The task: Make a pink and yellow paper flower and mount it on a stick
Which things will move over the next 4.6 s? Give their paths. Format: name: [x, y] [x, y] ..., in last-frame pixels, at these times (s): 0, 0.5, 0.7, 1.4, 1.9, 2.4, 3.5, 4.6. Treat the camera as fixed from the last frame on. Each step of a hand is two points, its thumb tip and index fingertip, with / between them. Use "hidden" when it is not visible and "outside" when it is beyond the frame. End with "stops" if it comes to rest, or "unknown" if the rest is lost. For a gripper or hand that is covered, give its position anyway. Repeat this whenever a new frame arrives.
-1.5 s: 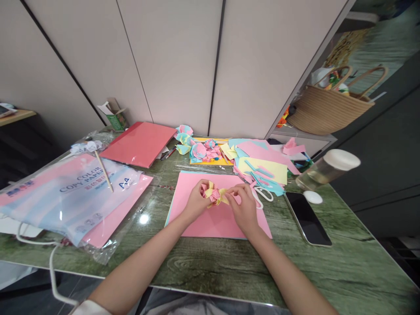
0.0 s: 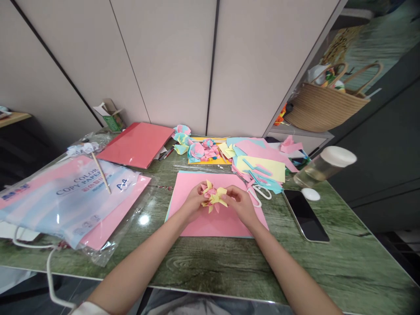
left hand: [214, 198]/[211, 190] [219, 204]/[214, 191] [219, 204]/[214, 191] [219, 205]/[214, 191] [218, 205]/[214, 191] [218, 204]/[214, 190] [214, 195]/[210, 188] [213, 200]/[213, 191]

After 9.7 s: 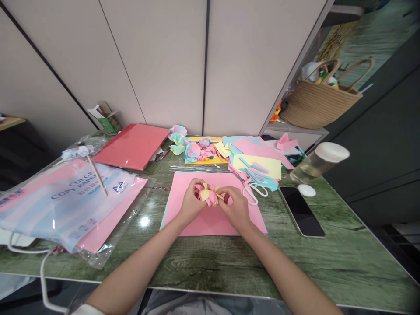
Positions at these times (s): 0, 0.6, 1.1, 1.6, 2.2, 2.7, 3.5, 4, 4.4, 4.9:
pink and yellow paper flower: [209, 195] [202, 187] [208, 194] stops
left hand: [213, 200]/[206, 186] [205, 190]/[199, 184] [208, 196]/[206, 187] [211, 197]/[208, 189] [211, 198]/[206, 188] [212, 198]/[205, 187] [214, 196]/[206, 188] [211, 197]/[205, 187] stops

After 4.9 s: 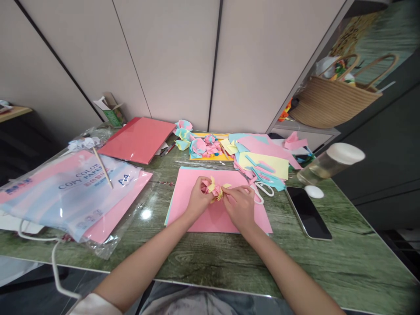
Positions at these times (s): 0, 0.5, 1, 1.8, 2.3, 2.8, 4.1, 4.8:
pink and yellow paper flower: [215, 190] [215, 190] [214, 190] [214, 198] stops
left hand: [216, 193]/[211, 185] [218, 192]/[211, 186] [216, 194]/[211, 185] [212, 200]/[218, 189] [213, 203]/[219, 192] [213, 205]/[218, 194] [216, 202]/[218, 193] [214, 205]/[215, 194]
right hand: [227, 194]/[221, 189] [228, 193]/[222, 188] [225, 198]/[218, 189] [222, 199]/[227, 191] [219, 204]/[219, 196] [217, 206]/[217, 201] [221, 200]/[221, 197] [218, 202]/[219, 201]

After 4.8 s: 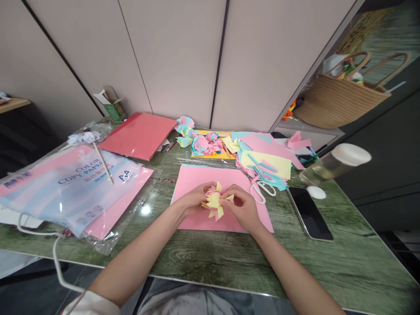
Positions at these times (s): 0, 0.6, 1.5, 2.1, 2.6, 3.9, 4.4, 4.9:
pink and yellow paper flower: [215, 199] [215, 187] [222, 187] [225, 187] [227, 188] [227, 183] [220, 182] [226, 189]
left hand: [217, 204]/[217, 193] [216, 190]/[214, 181] [222, 197]/[223, 185] [220, 192]/[222, 185] [221, 193]/[221, 187] [209, 173]/[217, 179] [225, 194]/[215, 170] [231, 205]/[219, 167]
right hand: [221, 201]/[221, 200] [230, 195]/[232, 191] [233, 200]/[226, 197] [234, 196]/[236, 194] [235, 199]/[235, 202] [241, 181]/[236, 179] [235, 187]/[238, 180] [240, 186]/[241, 184]

